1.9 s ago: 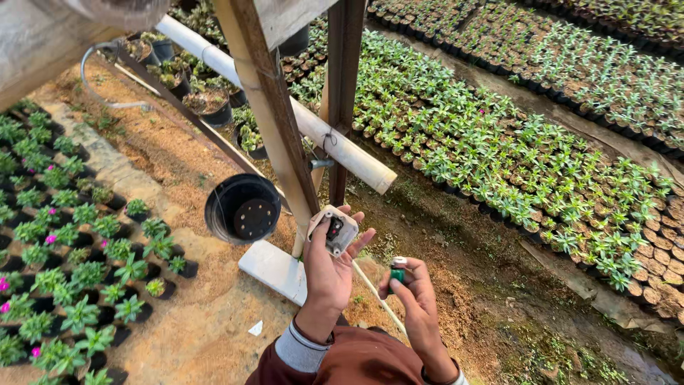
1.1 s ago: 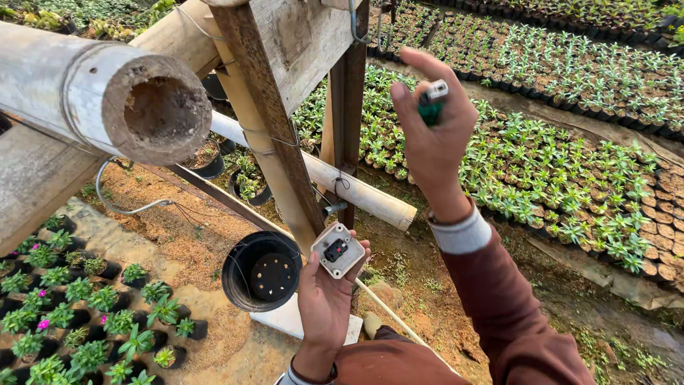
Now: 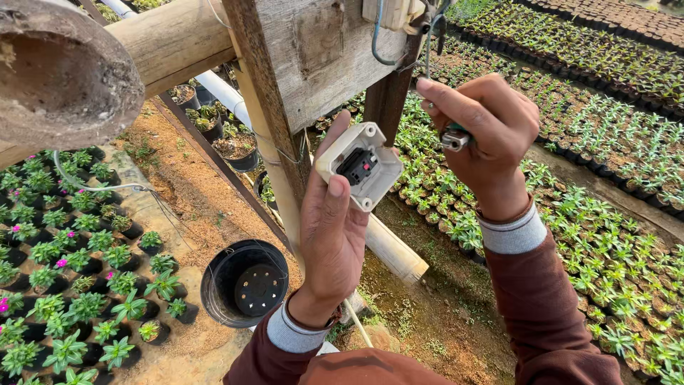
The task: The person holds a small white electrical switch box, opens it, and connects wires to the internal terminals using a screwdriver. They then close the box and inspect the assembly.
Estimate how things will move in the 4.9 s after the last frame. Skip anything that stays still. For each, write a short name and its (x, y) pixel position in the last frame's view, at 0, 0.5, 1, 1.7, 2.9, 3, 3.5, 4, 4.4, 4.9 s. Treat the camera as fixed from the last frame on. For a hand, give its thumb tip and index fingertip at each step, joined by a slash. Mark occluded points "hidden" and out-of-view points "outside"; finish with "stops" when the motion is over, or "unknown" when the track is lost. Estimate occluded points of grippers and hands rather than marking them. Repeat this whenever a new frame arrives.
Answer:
white switch box: (360, 167) (368, 129) (364, 103) (354, 89) (428, 123) (434, 113) (398, 83) (354, 83) (351, 87) (354, 80)
green lighter: (456, 138) (463, 129) (453, 128) (455, 121) (504, 130) (521, 123) (525, 113) (455, 113) (450, 131) (450, 127)
gray electrical wire: (429, 56) (429, 38) (424, 34) (419, 25) (444, 27) (445, 21) (424, 25) (396, 36) (394, 39) (398, 32)
left hand: (332, 177)/(342, 122) (346, 141)/(348, 89) (333, 113)/(344, 61) (349, 123)/(320, 56) (436, 91)/(446, 90) (454, 75)/(459, 75) (444, 58)/(438, 58) (408, 65)/(396, 63) (398, 66)/(392, 67) (402, 62)/(397, 64)
right hand: (425, 99)/(423, 83) (427, 82)/(425, 77) (428, 86)/(416, 75) (423, 78)/(413, 64) (471, 67)/(478, 59) (479, 68)/(486, 59) (467, 75)/(467, 72) (466, 104)/(446, 113) (482, 103)/(446, 121) (484, 101)/(447, 114)

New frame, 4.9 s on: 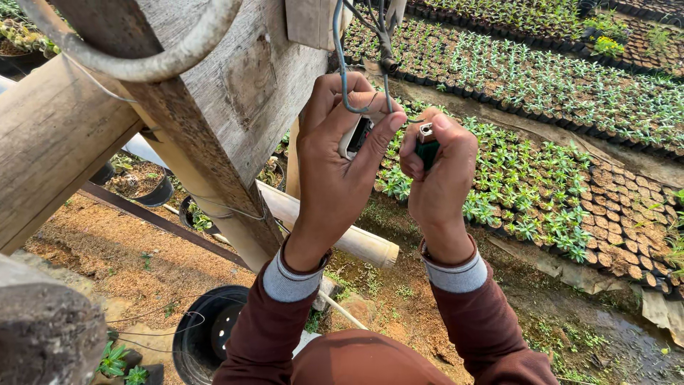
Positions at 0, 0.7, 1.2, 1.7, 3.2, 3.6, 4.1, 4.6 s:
white switch box: (356, 137) (355, 141) (360, 146) (357, 144) (355, 145) (327, 141) (361, 144) (366, 151)
green lighter: (426, 144) (421, 144) (423, 150) (423, 149) (438, 179) (675, 143) (661, 263) (509, 178)
gray electrical wire: (387, 92) (386, 96) (392, 101) (389, 99) (388, 98) (353, 92) (392, 95) (390, 101)
left hand: (399, 118)/(391, 117) (399, 122)/(392, 117) (405, 128)/(394, 123) (402, 125)/(391, 119) (396, 125)/(386, 120) (366, 105)/(360, 109) (405, 126)/(396, 128) (402, 130)/(399, 121)
right hand: (449, 120)/(420, 133) (444, 122)/(414, 141) (444, 127)/(415, 143) (443, 125)/(413, 142) (423, 142)/(421, 121) (636, 125)/(630, 121) (644, 210)/(631, 232) (469, 138)/(467, 132)

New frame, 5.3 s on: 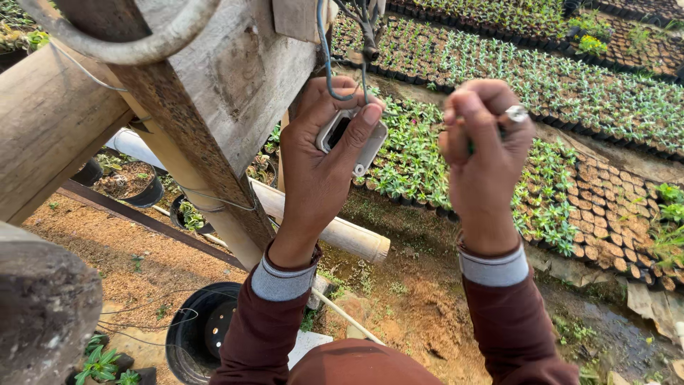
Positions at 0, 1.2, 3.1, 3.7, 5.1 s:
white switch box: (342, 135) (345, 141) (327, 177) (331, 201) (352, 135)
green lighter: (511, 117) (459, 161) hidden hidden hidden
gray electrical wire: (364, 83) (374, 89) (374, 89) (374, 89) (385, 80)
left hand: (377, 112)/(378, 107) (376, 120)/(380, 121) (335, 196)/(320, 155) (348, 224)/(320, 181) (358, 177)/(326, 93)
right hand: (462, 92)/(455, 92) (422, 120)/(427, 117) unknown

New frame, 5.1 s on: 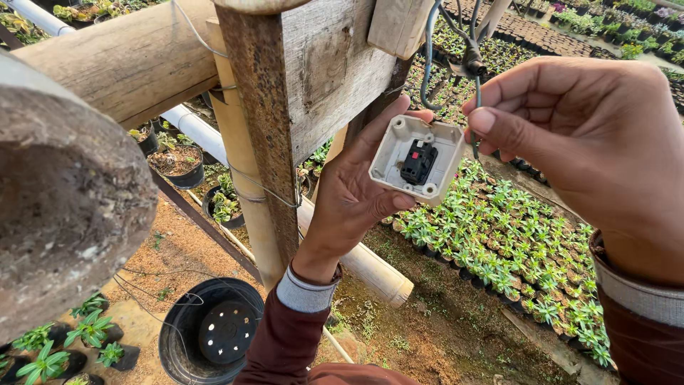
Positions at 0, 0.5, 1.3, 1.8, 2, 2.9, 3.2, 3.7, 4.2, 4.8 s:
white switch box: (418, 160) (435, 163) (427, 154) (430, 153) (428, 151) (420, 142) stops
gray electrical wire: (477, 107) (464, 101) (462, 100) (461, 101) (459, 100) (452, 101) (447, 104) stops
left hand: (415, 208)/(399, 111) (431, 204)/(423, 120) (420, 194)/(416, 108) (424, 189)/(417, 107) (423, 189)/(416, 102) (417, 180)/(410, 100) (419, 179)/(411, 97) (419, 179)/(410, 95) (421, 181)/(407, 97) (419, 176)/(407, 141)
right hand: (476, 114)/(475, 105) (460, 124)/(461, 111) (452, 126)/(458, 109) (453, 128)/(460, 110) (451, 131)/(458, 112) (445, 131)/(454, 115) (443, 135)/(460, 117) (437, 138)/(467, 112) (438, 137)/(470, 114) (437, 135)/(475, 114)

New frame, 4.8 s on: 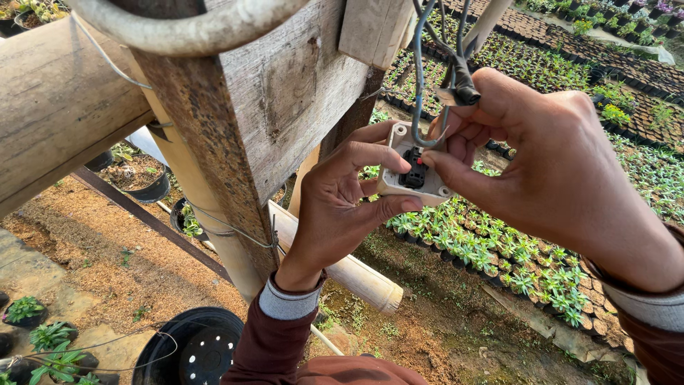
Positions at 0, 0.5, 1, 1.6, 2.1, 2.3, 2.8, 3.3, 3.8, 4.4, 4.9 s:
white switch box: (415, 166) (414, 169) (422, 172) (407, 167) (402, 159) (403, 160) (412, 169) (415, 169) (404, 168) (417, 168) (421, 176)
gray electrical wire: (444, 126) (444, 131) (452, 128) (434, 143) (470, 114) (471, 112) hidden hidden hidden (468, 137) (469, 140)
left hand: (416, 205)/(401, 167) (417, 201)/(402, 159) (426, 219)/(409, 166) (415, 224)/(370, 134) (422, 214)/(368, 135) (428, 216)/(369, 146) (436, 217)/(379, 169) (435, 222)/(369, 160) (430, 223)/(349, 173) (440, 227)/(370, 162) (448, 224)/(388, 157)
right hand: (436, 162)/(479, 139) (445, 164)/(464, 134) (452, 183)/(422, 156) (486, 170)/(441, 152) (461, 181)/(429, 156) (466, 182)/(432, 155) (469, 173)/(441, 147) (493, 191)/(454, 160) (494, 200)/(432, 151) (438, 213)/(452, 160) (416, 207)/(443, 168)

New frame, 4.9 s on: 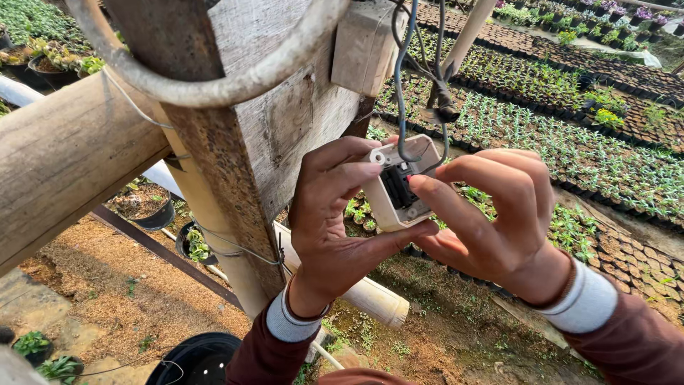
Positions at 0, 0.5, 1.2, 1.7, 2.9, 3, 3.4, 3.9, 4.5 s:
white switch box: (404, 184) (404, 183) (426, 185) (431, 186) (433, 192) (433, 192) (438, 195) (428, 189) (411, 186)
gray electrical wire: (444, 150) (446, 147) (458, 145) (467, 143) (468, 145) (467, 146) (470, 147) (460, 145) (456, 129)
left hand: (432, 226)/(372, 168) (433, 225)/(382, 166) (452, 214)/(417, 175) (456, 222)/(416, 180) (459, 229)/(436, 181) (458, 230)/(435, 181) (470, 229)/(444, 178) (451, 230)/(422, 167) (430, 220)/(399, 148)
right hand: (403, 213)/(423, 175) (406, 218)/(431, 178) (411, 197)/(441, 168) (418, 203)/(441, 171) (435, 219)/(452, 183) (434, 220)/(450, 182) (425, 214)/(469, 185) (425, 214)/(457, 187) (462, 176)/(440, 165)

